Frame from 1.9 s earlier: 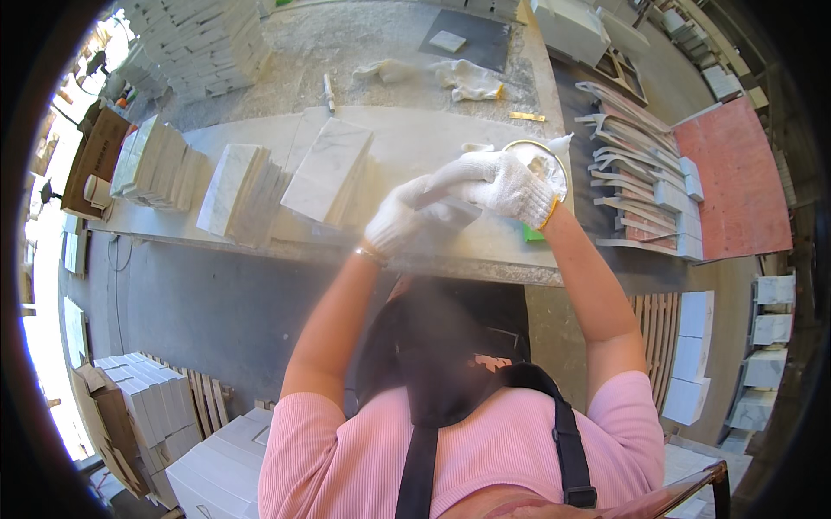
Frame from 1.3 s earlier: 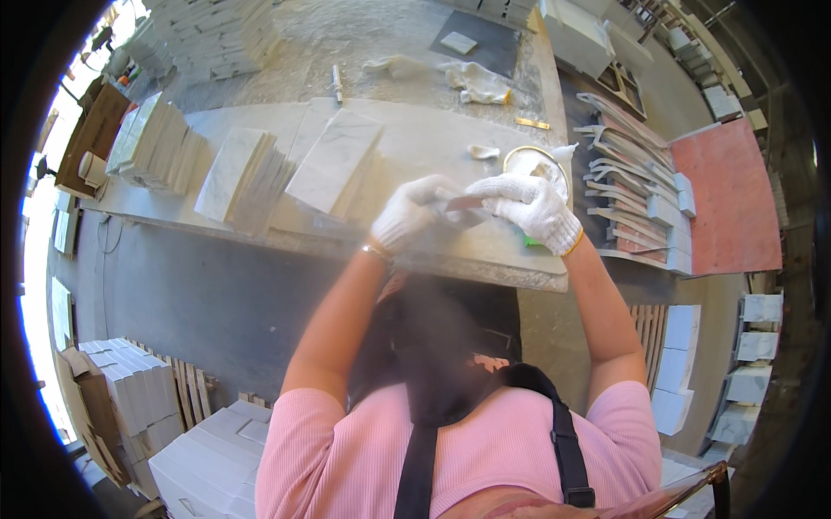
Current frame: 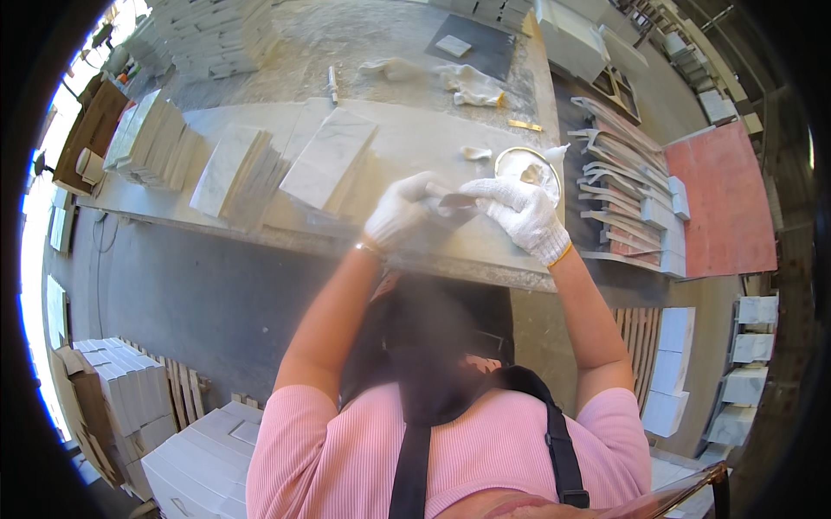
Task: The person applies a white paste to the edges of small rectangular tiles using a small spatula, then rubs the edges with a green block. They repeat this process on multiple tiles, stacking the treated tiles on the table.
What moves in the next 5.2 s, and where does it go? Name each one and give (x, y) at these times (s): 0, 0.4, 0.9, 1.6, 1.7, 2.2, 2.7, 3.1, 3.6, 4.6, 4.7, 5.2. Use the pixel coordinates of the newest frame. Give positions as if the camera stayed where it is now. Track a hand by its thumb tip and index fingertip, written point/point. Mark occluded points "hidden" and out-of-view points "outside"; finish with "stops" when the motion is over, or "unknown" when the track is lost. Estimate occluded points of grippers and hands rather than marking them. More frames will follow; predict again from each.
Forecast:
small rectangular marble tile: (448, 213) (448, 211) (449, 213) (439, 218) (431, 220) (415, 236) (453, 223) (443, 226) (446, 230) (434, 237) stops
small metal spatula: (460, 200) (469, 193) (488, 198) (454, 202) (438, 197) (423, 215) (503, 251) (499, 257) (498, 254) (468, 233) (466, 237) (461, 239)
left hand: (439, 208)/(451, 193) (437, 212)/(454, 196) (445, 217)/(450, 196) (434, 217)/(448, 202) (435, 217)/(446, 201) (426, 224)/(430, 217) (451, 230)/(453, 218) (439, 226)/(435, 211) (435, 247)/(439, 200) (427, 263)/(438, 216) stops
right hand: (478, 206)/(468, 188) (481, 213)/(479, 188) (498, 220)/(499, 189) (467, 224)/(468, 199) (456, 223)/(456, 197) (438, 239)/(439, 201) (504, 259)/(497, 252) (504, 273)/(500, 259) (504, 270)/(504, 250) (476, 252)/(473, 232) (474, 257)/(471, 237) (470, 256)/(466, 234)

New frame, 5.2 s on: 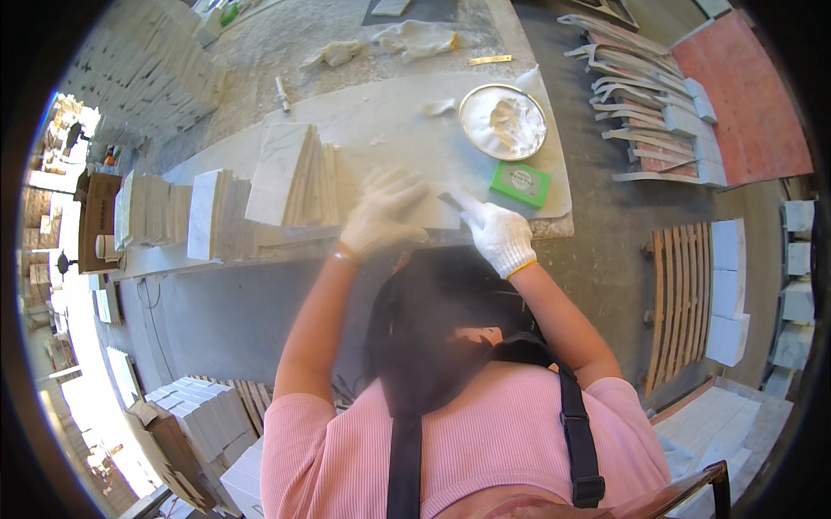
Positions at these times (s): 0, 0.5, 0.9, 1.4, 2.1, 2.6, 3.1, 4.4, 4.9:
small rectangular marble tile: (421, 208) (421, 210) (421, 208) (421, 208) (428, 206) (424, 205) (421, 209) (412, 205) (442, 199)
small metal spatula: (451, 202) (455, 204) (449, 207) (448, 207) (437, 211) (425, 218) (462, 200) (543, 198) (520, 205)
left hand: (421, 236)/(421, 186) (422, 237)/(422, 186) (424, 238)/(422, 185) (423, 238)/(422, 185) (424, 236)/(423, 185) (422, 232)/(423, 185) (424, 236)/(423, 185) (522, 287)/(522, 222) (443, 232)/(441, 172)
right hand: (464, 218)/(454, 196) (467, 223)/(460, 200) (459, 229)/(452, 203) (459, 231)/(454, 206) (450, 228)/(441, 204) (437, 237)/(430, 214) (472, 220)/(465, 199) (543, 222)/(549, 190) (515, 233)/(521, 200)

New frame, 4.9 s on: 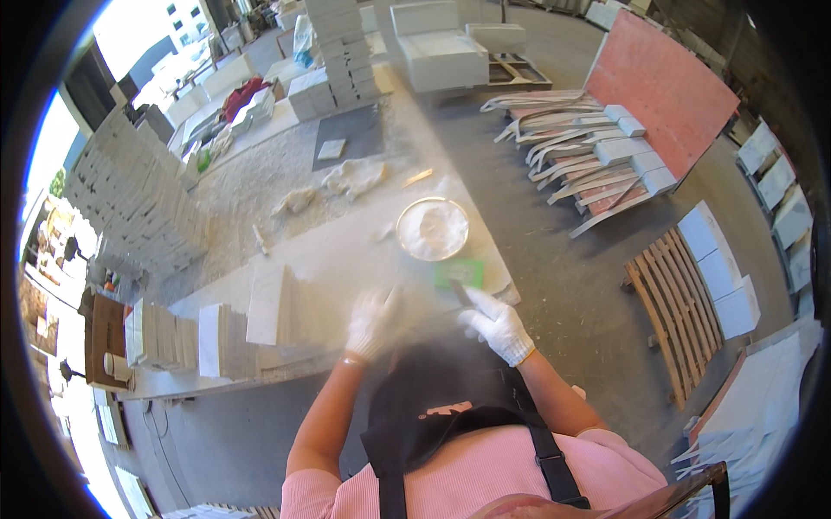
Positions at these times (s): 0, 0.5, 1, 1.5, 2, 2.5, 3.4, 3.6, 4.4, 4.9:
small rectangular marble tile: (400, 306) (371, 285) (373, 289) (372, 297) (390, 292) (467, 295) (502, 272) (498, 270) stops
small metal spatula: (461, 292) (456, 299) (462, 238) (447, 225) (456, 230) stops
green sanding block: (460, 274) (460, 274) (460, 274) (460, 274) (457, 275) (538, 282) (531, 286) (526, 283) (519, 270) (526, 272)
left hand: (411, 334)/(397, 285) (371, 297)/(346, 257) (365, 283)/(364, 268) (375, 290)/(375, 277) (390, 283)/(391, 273) (470, 283)/(467, 272) (514, 294)/(506, 265) (506, 306)/(498, 265) (494, 307)/(488, 272) (496, 307)/(490, 272)
right hand: (465, 316)/(465, 288) (464, 316)/(461, 305) (471, 251)/(469, 236) (458, 229)/(463, 219) (463, 291)/(468, 265) (543, 281)/(543, 269) (539, 285)/(534, 273) (532, 280)/(529, 269) (518, 273)/(522, 252) (524, 271)/(528, 251)

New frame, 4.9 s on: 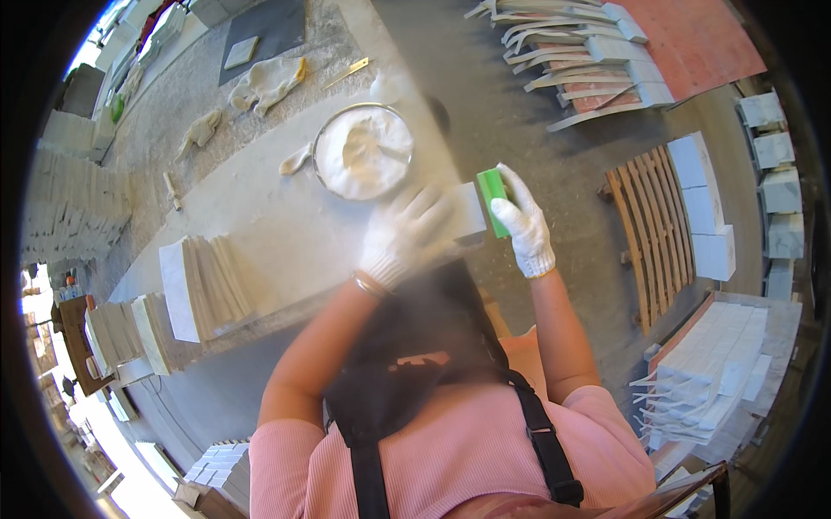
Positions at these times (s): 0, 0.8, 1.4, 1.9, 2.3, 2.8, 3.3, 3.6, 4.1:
green sanding block: (495, 202) (492, 205) (487, 194) (483, 188) (491, 193) (481, 205) (475, 206) (486, 186) (486, 193)
right hand: (493, 201)/(500, 169) (484, 210)/(495, 172) (484, 197)/(496, 163) (476, 195)/(490, 160) (486, 195)/(496, 164) (474, 218)/(491, 173) (471, 223)/(487, 177) (481, 192)/(493, 156) (480, 203)/(492, 162)

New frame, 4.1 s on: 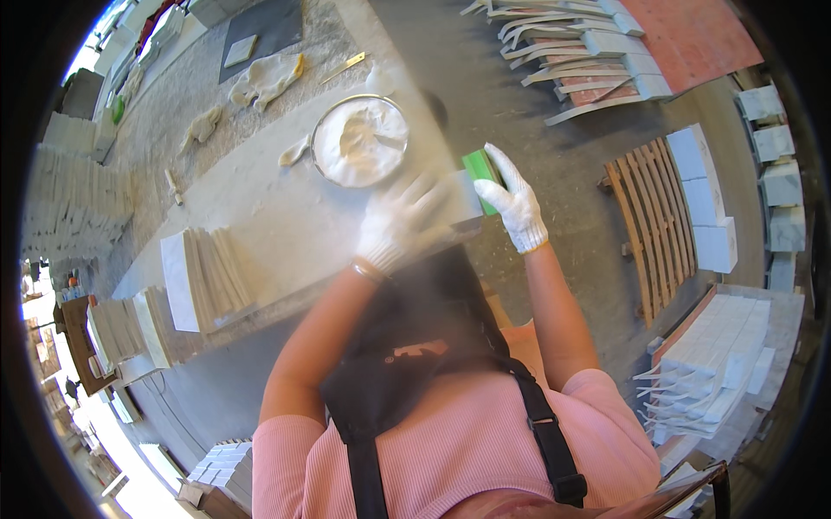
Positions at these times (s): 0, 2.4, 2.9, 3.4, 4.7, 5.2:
small rectangular marble tile: (448, 202) (405, 260) (408, 258) (393, 266) (364, 224) (367, 213)
green sanding block: (482, 180) (410, 197) stops
left hand: (445, 233)/(440, 187) (402, 300)/(381, 242) (401, 301)/(392, 251) (380, 275)/(370, 248) (350, 213)/(349, 211) (356, 199)/(355, 201)
right hand: (476, 190)/(487, 151) (443, 250)/(425, 235) (426, 262)/(413, 242) (416, 263)/(404, 239) (395, 155)/(404, 129) (420, 134)/(418, 124)

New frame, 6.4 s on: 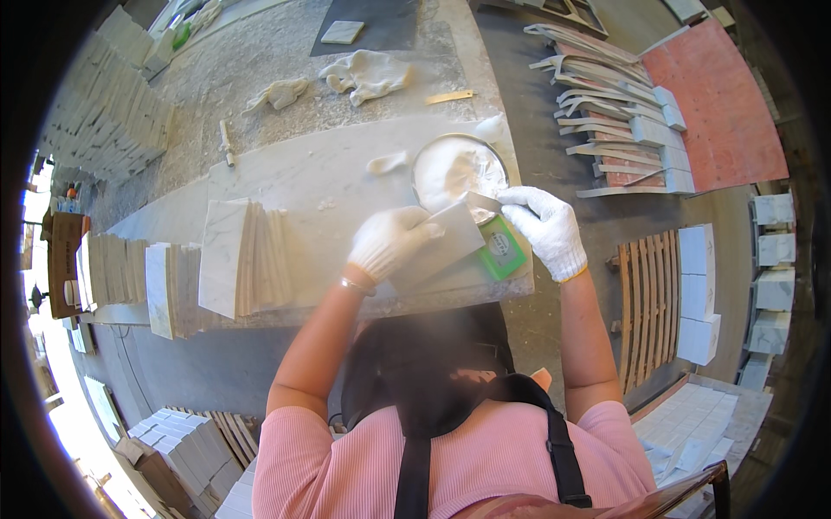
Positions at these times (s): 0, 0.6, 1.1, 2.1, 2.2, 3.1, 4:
small metal spatula: (484, 202) (481, 207) (498, 197) stops
small white glue bottle: (490, 127) (490, 127) (490, 127) (522, 144) (524, 175) (511, 225) (511, 224)
right hand: (509, 209)/(503, 195) (506, 215)/(501, 201) (520, 204)/(517, 192) (512, 159)/(514, 138) (515, 194)/(516, 164) (507, 240)/(504, 201) (508, 239)/(504, 207)

